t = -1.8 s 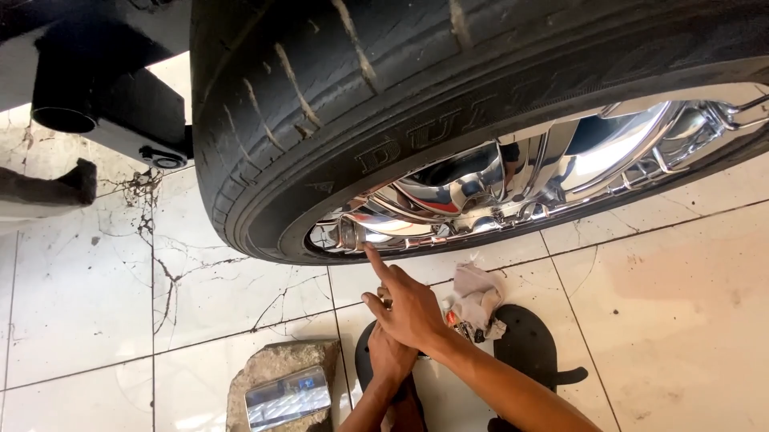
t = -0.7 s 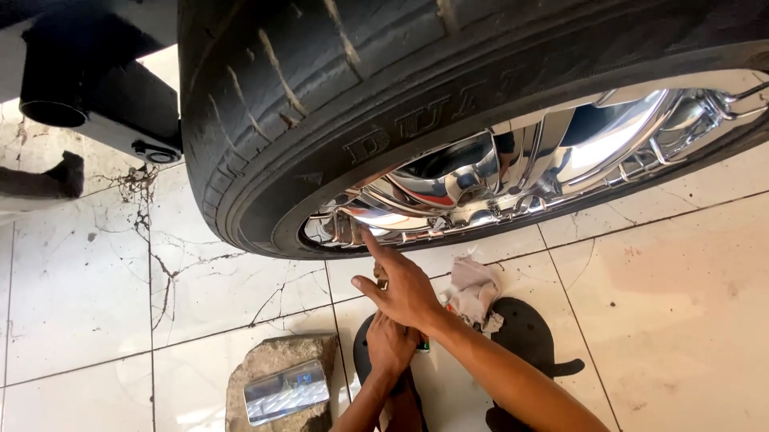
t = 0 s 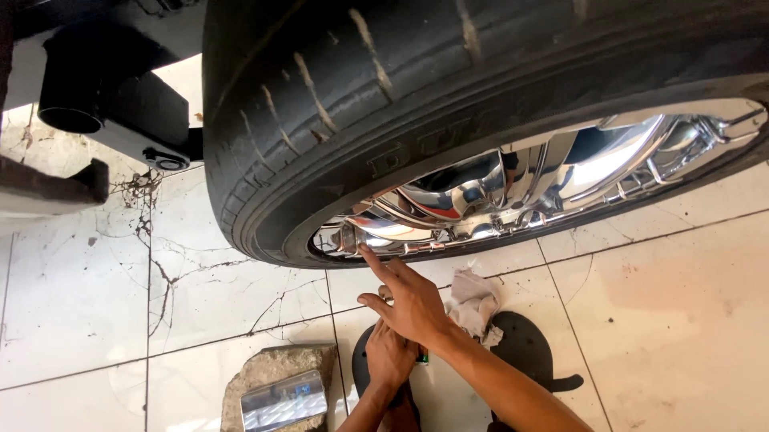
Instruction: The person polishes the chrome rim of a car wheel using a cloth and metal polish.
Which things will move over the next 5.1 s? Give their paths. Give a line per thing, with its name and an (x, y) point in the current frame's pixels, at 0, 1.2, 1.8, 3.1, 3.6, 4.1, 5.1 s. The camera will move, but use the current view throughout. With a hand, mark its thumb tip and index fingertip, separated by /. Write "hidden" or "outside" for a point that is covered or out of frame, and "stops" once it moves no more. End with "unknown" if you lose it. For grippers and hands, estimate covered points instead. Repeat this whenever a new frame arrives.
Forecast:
right hand: (359, 301)/(364, 244) (422, 250)/(368, 248) (420, 253)/(362, 253) (390, 264)/(355, 251) (411, 252)/(369, 249) (420, 250)/(371, 251) (366, 309)/(379, 248)

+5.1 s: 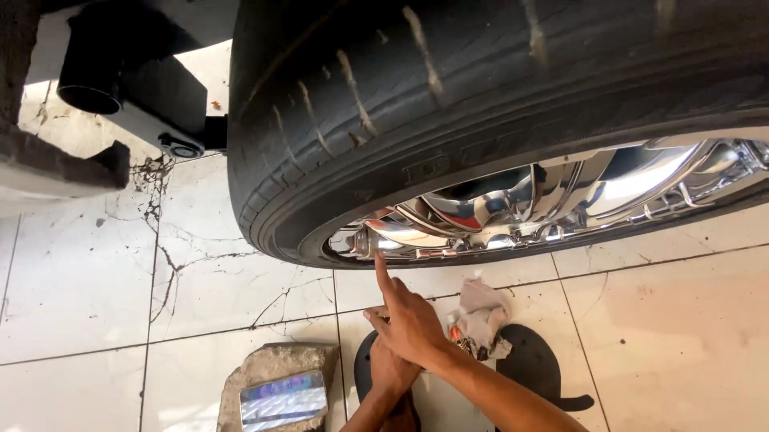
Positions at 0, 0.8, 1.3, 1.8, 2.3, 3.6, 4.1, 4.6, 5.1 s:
right hand: (368, 315)/(385, 254) (371, 299)/(392, 241) (388, 309)/(403, 250) (389, 293)/(415, 243) (388, 302)/(406, 247) (362, 295)/(392, 240) (373, 302)/(398, 245) (378, 310)/(399, 250) (373, 299)/(402, 242)

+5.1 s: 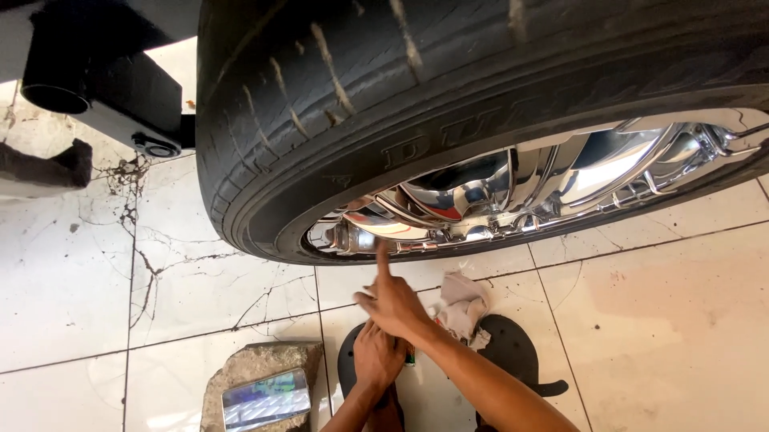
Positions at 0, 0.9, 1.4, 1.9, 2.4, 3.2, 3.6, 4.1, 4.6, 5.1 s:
right hand: (355, 295)/(383, 237) (352, 297)/(366, 236) (340, 301)/(355, 235) (328, 295)/(357, 228) (346, 299)/(358, 235) (337, 306)/(356, 242) (397, 263)/(364, 239) (358, 278)/(339, 250) (362, 283)/(343, 251) (356, 288)/(344, 251)

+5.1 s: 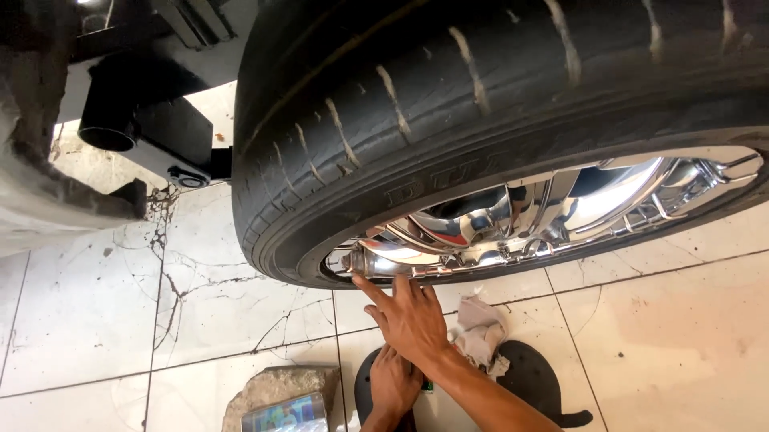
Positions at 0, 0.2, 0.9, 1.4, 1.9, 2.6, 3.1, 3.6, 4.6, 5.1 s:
right hand: (370, 309)/(358, 273) (374, 316)/(366, 277) (371, 321)/(376, 272) (399, 298)/(362, 277) (366, 306)/(373, 251) (367, 303)/(380, 254) (370, 308)/(398, 263) (376, 319)/(396, 261) (373, 313)/(395, 253) (373, 322)/(396, 261)

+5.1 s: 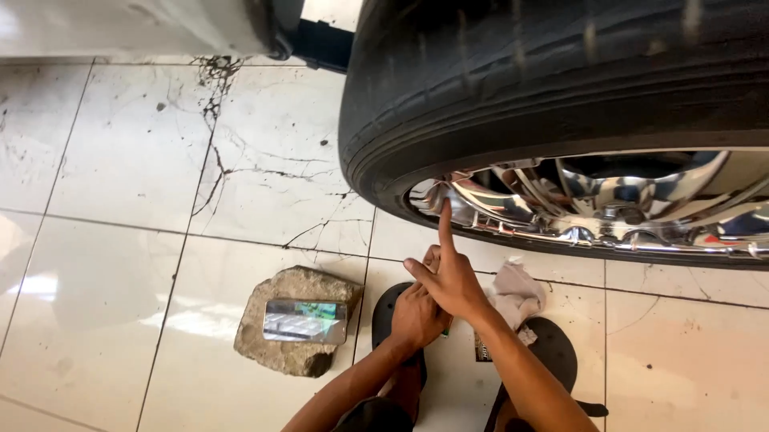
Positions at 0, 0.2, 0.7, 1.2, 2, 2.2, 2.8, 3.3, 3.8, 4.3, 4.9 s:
small soiled beige polishing cloth: (433, 258) (457, 270) (547, 316) (725, 406) hidden (584, 304) (405, 335) (380, 294) (425, 279) (434, 339) (417, 300)
left hand: (448, 304)/(445, 298) (446, 307)/(446, 298) (442, 305)/(444, 300) (368, 301)/(376, 291) unknown
right hand: (414, 263)/(456, 210) (443, 256)/(481, 210) (470, 275)/(477, 227) (658, 406)/(644, 317) unknown

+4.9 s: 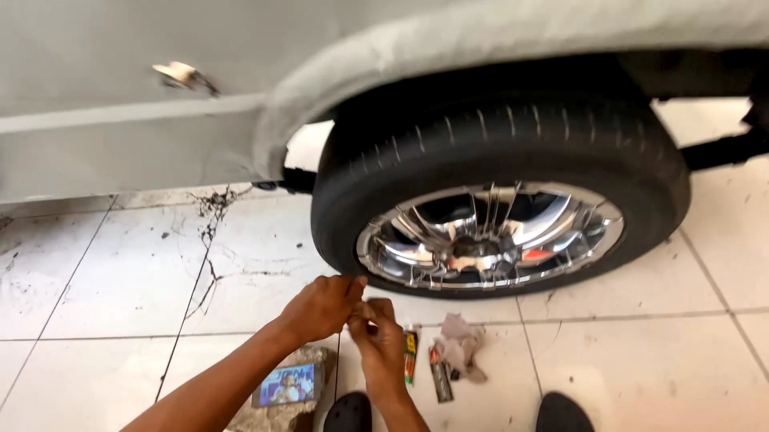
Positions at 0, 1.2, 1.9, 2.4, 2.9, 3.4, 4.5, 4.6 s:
small soiled beige polishing cloth: (364, 314) (394, 272) (410, 280) (405, 286) (404, 286) (384, 282) (379, 285) (377, 285)
left hand: (353, 303)/(360, 280) (379, 202)/(343, 150) (373, 205)/(330, 155) stops
right hand: (352, 316)/(347, 313) (377, 289)/(393, 270) (373, 288)/(388, 265) (393, 305)/(402, 293) (393, 298)/(402, 289) (367, 287)/(371, 277) (372, 299)/(378, 291) (374, 299)/(382, 285)

